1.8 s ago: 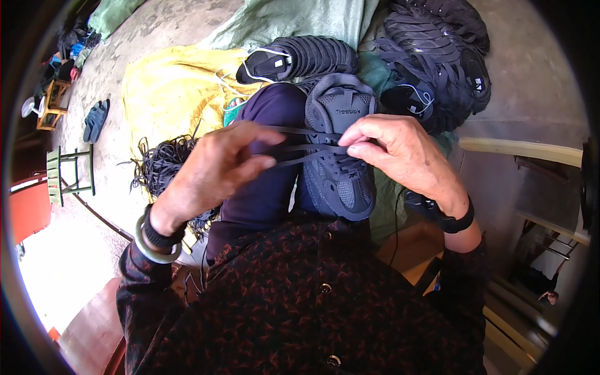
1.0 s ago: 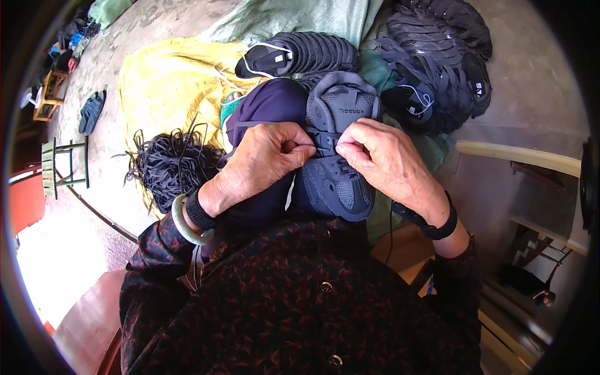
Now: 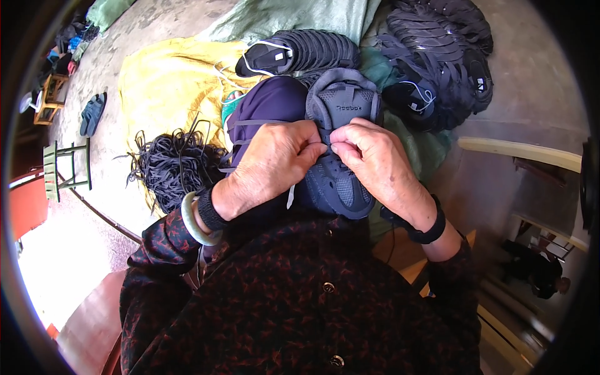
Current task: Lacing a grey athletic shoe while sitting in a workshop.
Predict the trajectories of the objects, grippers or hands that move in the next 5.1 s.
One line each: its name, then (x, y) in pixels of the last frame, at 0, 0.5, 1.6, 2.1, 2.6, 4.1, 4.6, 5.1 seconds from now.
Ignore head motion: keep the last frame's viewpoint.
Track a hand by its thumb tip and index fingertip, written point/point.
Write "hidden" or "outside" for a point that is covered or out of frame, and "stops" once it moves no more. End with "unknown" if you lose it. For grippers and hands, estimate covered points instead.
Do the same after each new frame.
grey athletic shoe upper: (341, 144) (340, 144) (341, 143) (342, 142) (381, 180) (337, 149) stops
dark grey shoelace: (329, 150) (342, 141) (344, 140) (349, 140) (484, 114) (337, 153) stops
left hand: (322, 149)/(311, 149) (305, 148)/(299, 142) (294, 165)/(299, 155) (317, 143)/(327, 130) (494, 143)/(473, 153) (310, 140)/(308, 139) (312, 133)/(307, 131) (318, 136)/(318, 124)
right hand: (339, 146)/(338, 140) (437, 97)/(434, 95) (514, 74)/(506, 64) unknown

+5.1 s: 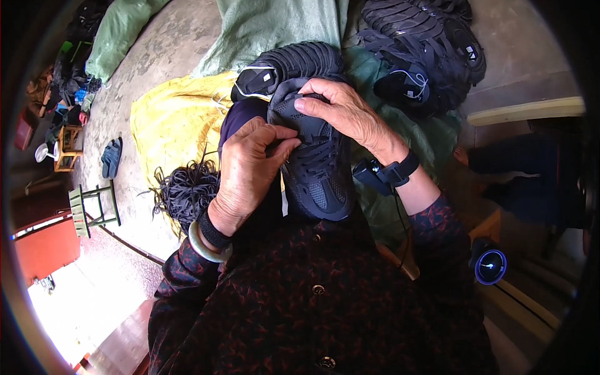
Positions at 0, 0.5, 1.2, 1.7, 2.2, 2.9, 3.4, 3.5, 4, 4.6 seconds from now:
dark grey shoelace: (313, 153) (302, 157) (304, 157) (305, 155) (306, 154) (310, 143) (312, 143) (312, 142) (320, 139) (317, 148)
left hand: (290, 144)/(287, 133) (278, 150)/(275, 144) (288, 150)/(285, 147) (288, 150)/(283, 144) (292, 148)/(288, 143) (291, 146)/(288, 140) (290, 146)/(287, 140) (288, 146)/(286, 140) (276, 163)/(277, 146) (259, 157)/(259, 148)
right hand: (295, 105)/(295, 99) (290, 107)/(293, 112) (292, 105)/(294, 108) (310, 105)/(307, 94) (316, 141)/(318, 130) (364, 111)/(356, 105) (332, 117)/(320, 116) (342, 108)/(330, 108) (513, 104)/(515, 93) (486, 104)/(483, 94)

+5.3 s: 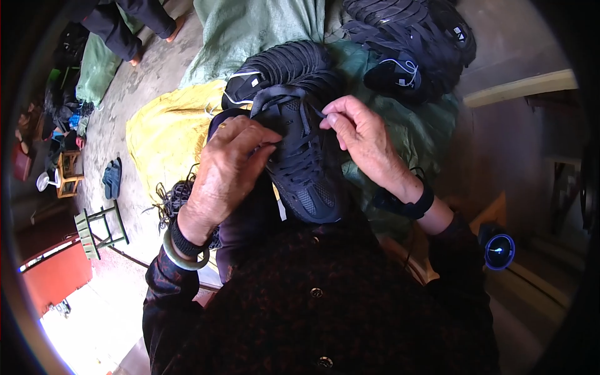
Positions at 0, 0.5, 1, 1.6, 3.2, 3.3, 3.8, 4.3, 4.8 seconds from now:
left hand: (267, 152)/(274, 139) (293, 141)/(295, 128) (293, 140)/(294, 128) (300, 143)/(298, 133) (220, 157)/(220, 142) (238, 152)/(238, 135) (251, 157)/(249, 151) (248, 155)/(248, 152) (218, 165)/(221, 161)
right hand: (335, 115)/(328, 112) (334, 138)/(333, 135) (330, 148)/(330, 145) (322, 137)/(334, 135) (346, 137)/(328, 111) (346, 136)/(328, 106) (334, 132)/(330, 111) (340, 154)/(344, 141) (332, 135)/(335, 137)

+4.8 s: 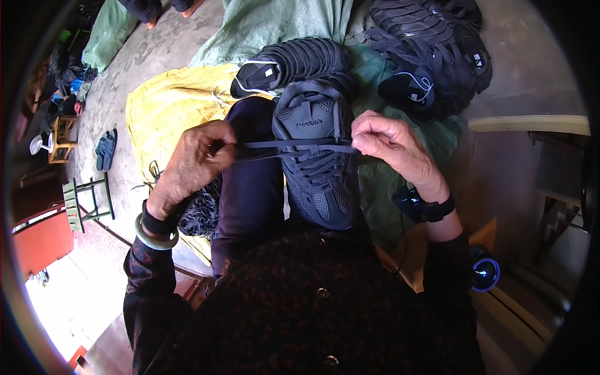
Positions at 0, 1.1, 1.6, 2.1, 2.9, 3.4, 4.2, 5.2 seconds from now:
grey athletic shoe upper: (317, 155) (322, 155) (317, 157) (307, 172) (314, 159) stops
dark grey shoelace: (309, 147) (315, 148) (300, 153) (274, 174) (287, 154) (290, 155) (302, 164) (300, 158)
left hand: (227, 154)/(231, 150) (260, 152)/(260, 138) (256, 165)/(256, 170) (236, 202)/(234, 205) (219, 209)/(216, 203) (225, 197)/(227, 187) (290, 163)/(291, 159) (292, 162)/(289, 163)
right hand: (354, 143)/(354, 145) (349, 140)/(354, 140) (332, 143)/(335, 141) (271, 141)/(248, 131) (339, 120)/(343, 117) (332, 143)/(329, 139) (305, 157)/(302, 148) (308, 148)/(319, 146)

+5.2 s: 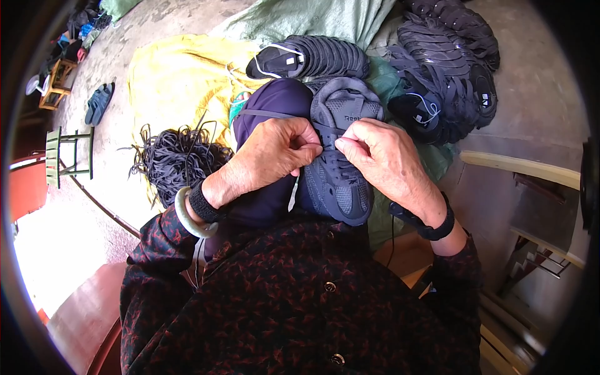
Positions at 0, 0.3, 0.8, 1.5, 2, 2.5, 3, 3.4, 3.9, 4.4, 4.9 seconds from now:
dark grey shoelace: (330, 150) (330, 149) (330, 150) (333, 150) (347, 142) (347, 142) (344, 142) (343, 143) (344, 142) (349, 139) (339, 142)
left hand: (320, 152)/(315, 152) (320, 151)/(313, 152) (322, 148)/(315, 148) (320, 145)/(311, 141) (312, 144)/(306, 141) (315, 148)/(314, 146) (309, 154)/(306, 139) (312, 162)/(310, 143) (301, 151)/(303, 130) (296, 134)/(294, 125) (237, 141)/(241, 130)
right hand: (343, 142)/(352, 143) (344, 148)/(353, 147) (344, 147)/(343, 140) (346, 143)/(346, 139) (520, 119)/(517, 114) (531, 124)/(528, 117) (521, 124)/(520, 120) (525, 126)/(526, 124) (536, 132)/(537, 125) (453, 115)/(450, 103) (387, 144)/(383, 143)

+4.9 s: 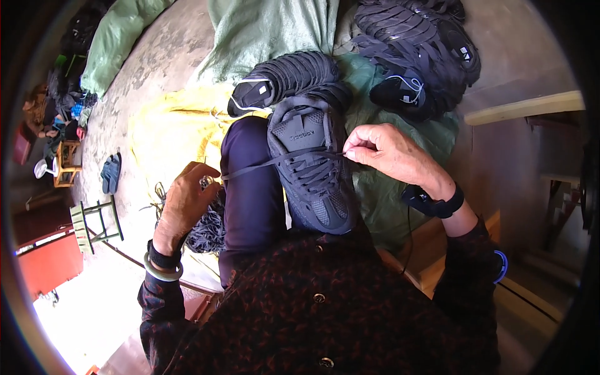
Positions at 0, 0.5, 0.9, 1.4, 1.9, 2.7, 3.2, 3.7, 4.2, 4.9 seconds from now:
dark grey shoelace: (305, 159) (321, 157) (326, 146) (328, 146) (330, 142) (294, 149) (301, 155) (297, 150) (301, 152) (316, 157)
left hand: (219, 186)/(220, 176) (301, 147)/(307, 137) (314, 139)/(314, 129) (321, 148)/(322, 141) (321, 146)/(325, 136) (163, 140)/(161, 135) (181, 167)/(181, 167) (199, 169)/(198, 167) (254, 149)/(254, 137) (279, 146)/(277, 133)
right hand: (351, 145)/(349, 145) (346, 142)/(347, 140) (342, 138)/(348, 133) (338, 142)/(343, 140) (335, 142)/(340, 141) (334, 139)/(336, 141) (346, 143)/(347, 139) (355, 167)/(356, 168) (353, 168)/(354, 159) (363, 134)/(356, 129)

